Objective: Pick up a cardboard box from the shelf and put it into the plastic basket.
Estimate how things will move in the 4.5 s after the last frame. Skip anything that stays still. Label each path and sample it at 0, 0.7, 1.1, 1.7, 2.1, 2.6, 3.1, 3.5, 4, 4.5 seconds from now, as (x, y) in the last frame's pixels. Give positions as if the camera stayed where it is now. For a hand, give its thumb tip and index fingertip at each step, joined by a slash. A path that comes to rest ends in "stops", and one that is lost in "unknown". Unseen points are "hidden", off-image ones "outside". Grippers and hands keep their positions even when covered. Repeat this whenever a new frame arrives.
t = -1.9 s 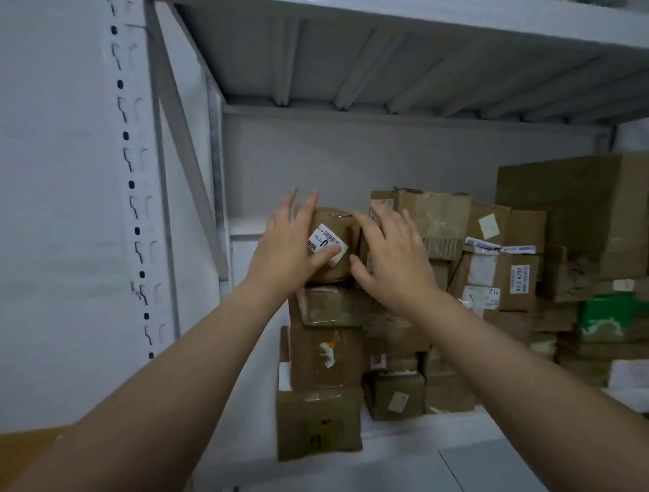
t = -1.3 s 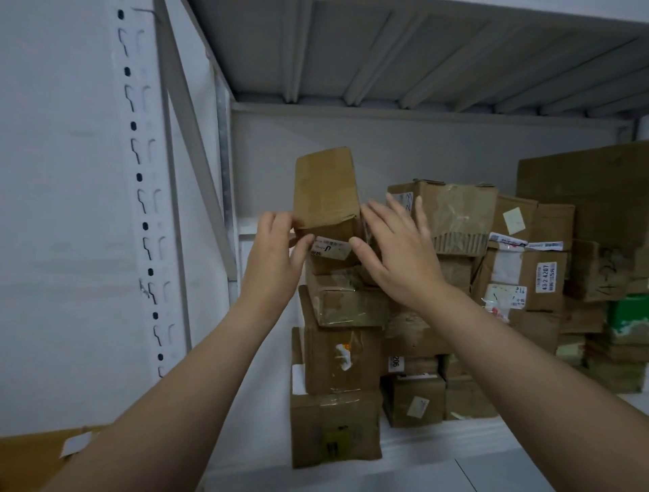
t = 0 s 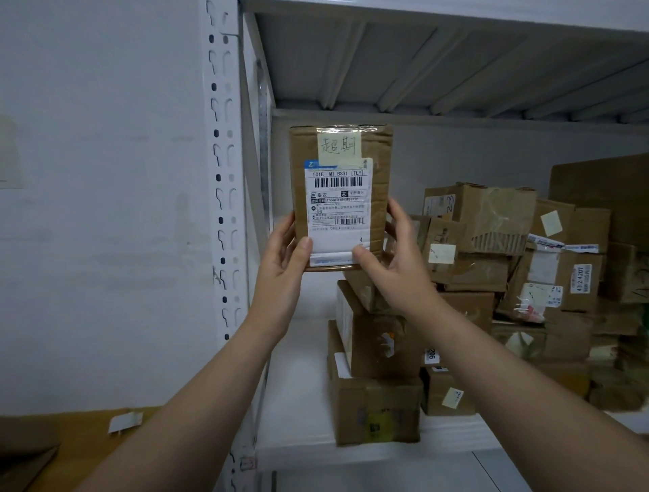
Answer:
small cardboard box with blue-cornered label and sticky note: (340, 198) (388, 214) outside hidden outside outside outside outside outside outside
left hand: (312, 241)/(301, 211) (367, 271)/(332, 235) (608, 379)/(543, 310) outside outside outside outside outside outside outside
right hand: (353, 247)/(379, 194) (398, 253)/(440, 211) outside unknown

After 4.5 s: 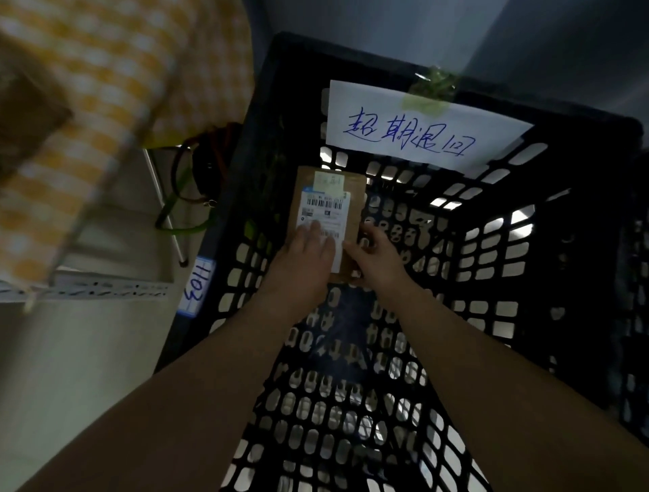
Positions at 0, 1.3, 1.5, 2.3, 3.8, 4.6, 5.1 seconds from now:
small cardboard box with blue-cornered label and sticky note: (326, 221) (328, 356) (328, 356) hidden hidden hidden hidden

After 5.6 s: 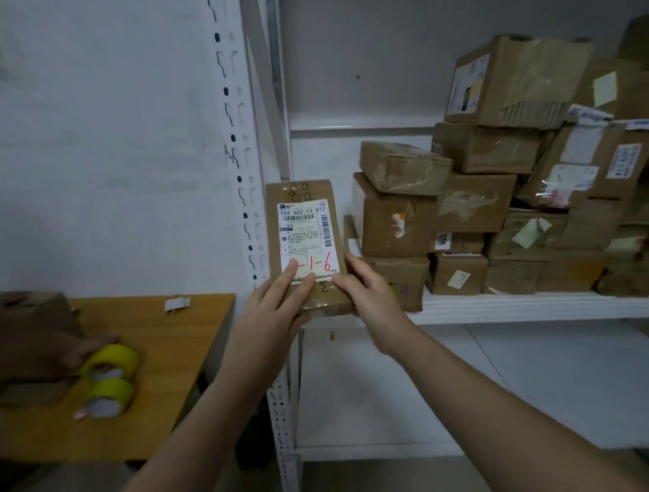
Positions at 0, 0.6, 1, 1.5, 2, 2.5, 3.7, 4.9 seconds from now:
slim cardboard box marked 4-1-6 in red: (306, 246) (317, 284) (312, 269) (321, 294) stops
long taped cardboard box marked 4-2-14 in red: (405, 168) (405, 168) (405, 168) (405, 168) (407, 161) (408, 109) (429, 169) (323, 173)
left hand: (302, 325)/(307, 277) (314, 308)/(318, 280) (307, 294)/(317, 272) (388, 220)/(381, 178) (397, 195)/(406, 151) (404, 193)/(397, 158) (374, 212)/(383, 151) (307, 264)/(318, 212)
right hand: (331, 273)/(331, 243) (346, 311)/(341, 294) (359, 298)/(352, 288) (431, 230)/(423, 220) (446, 173)/(455, 158) (433, 154)/(443, 140) (514, 168)/(523, 171) (355, 171)/(366, 155)

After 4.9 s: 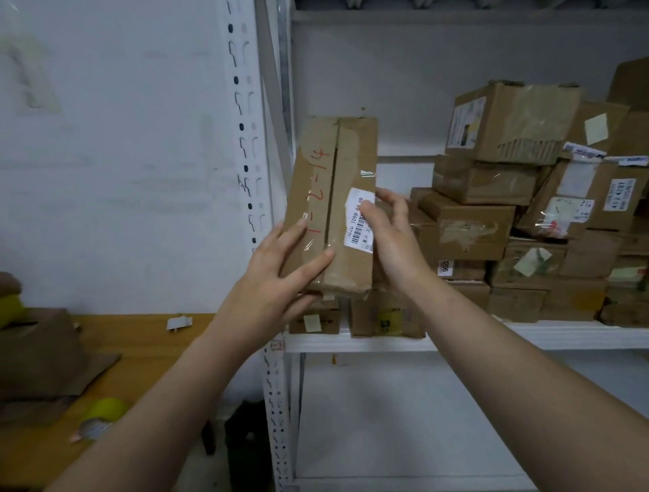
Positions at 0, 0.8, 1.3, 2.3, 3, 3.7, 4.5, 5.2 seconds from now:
long taped cardboard box marked 4-2-14 in red: (331, 206) (317, 275) (307, 268) (307, 268) (307, 268) (307, 268) hidden hidden
cardboard box with large white 502-602-12-812 label: (422, 235) (422, 235) (393, 236) (390, 202) (398, 212) (401, 216) outside outside
left hand: (314, 291)/(325, 242) (308, 297)/(311, 278) (372, 252)/(363, 228) (390, 253)/(345, 210) (354, 250)/(356, 221) (356, 258)/(359, 228) outside outside
right hand: (360, 203)/(372, 188) (350, 306)/(336, 291) (405, 245)/(420, 230) (434, 220)/(428, 215) (435, 236)/(434, 217) (443, 246)/(444, 221) outside unknown

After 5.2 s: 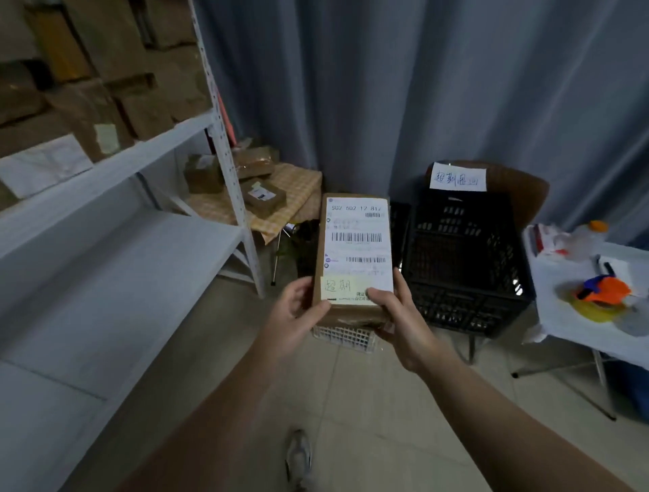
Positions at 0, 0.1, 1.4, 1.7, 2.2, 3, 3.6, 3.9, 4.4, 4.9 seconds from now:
cardboard box with large white 502-602-12-812 label: (355, 258) (354, 238) (370, 222) (365, 233) (365, 236) (364, 242) stops
left hand: (329, 302)/(318, 275) (329, 276)/(320, 254) (357, 238)/(357, 230) (348, 252)/(351, 235) (352, 253)/(350, 239) (340, 194)/(341, 185) (281, 148)/(271, 135) (189, 171)/(171, 151) outside unknown
right hand: (363, 294)/(385, 262) (359, 267)/(379, 246) (370, 235)/(378, 229) (369, 248)/(378, 239) (365, 249)/(374, 238) (366, 197)/(367, 190) (308, 149)/(304, 147) (213, 150)/(203, 142) outside unknown

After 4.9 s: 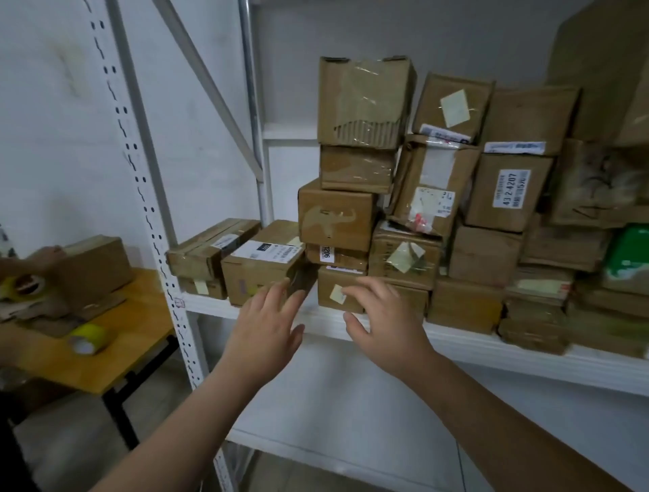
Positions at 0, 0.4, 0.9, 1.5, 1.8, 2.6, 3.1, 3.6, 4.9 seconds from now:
wide cardboard box with 032 label and yellow tape: (268, 263) (272, 264) (272, 256) (275, 283) (280, 294) (312, 336) (313, 338) (380, 406) hidden
left hand: (300, 333)/(297, 296) (260, 299)/(252, 250) (234, 299)/(246, 271) (231, 344)/(240, 313) (229, 363)/(245, 339) (261, 349)/(242, 294) (257, 357)/(240, 298) (316, 412)/(302, 347) outside
right hand: (346, 311)/(341, 288) (279, 286)/(294, 268) (265, 258)/(287, 270) (273, 313)/(317, 331) (267, 333)/(309, 336) (321, 361)/(364, 357) (324, 364)/(366, 353) (408, 460)/(445, 451) unknown

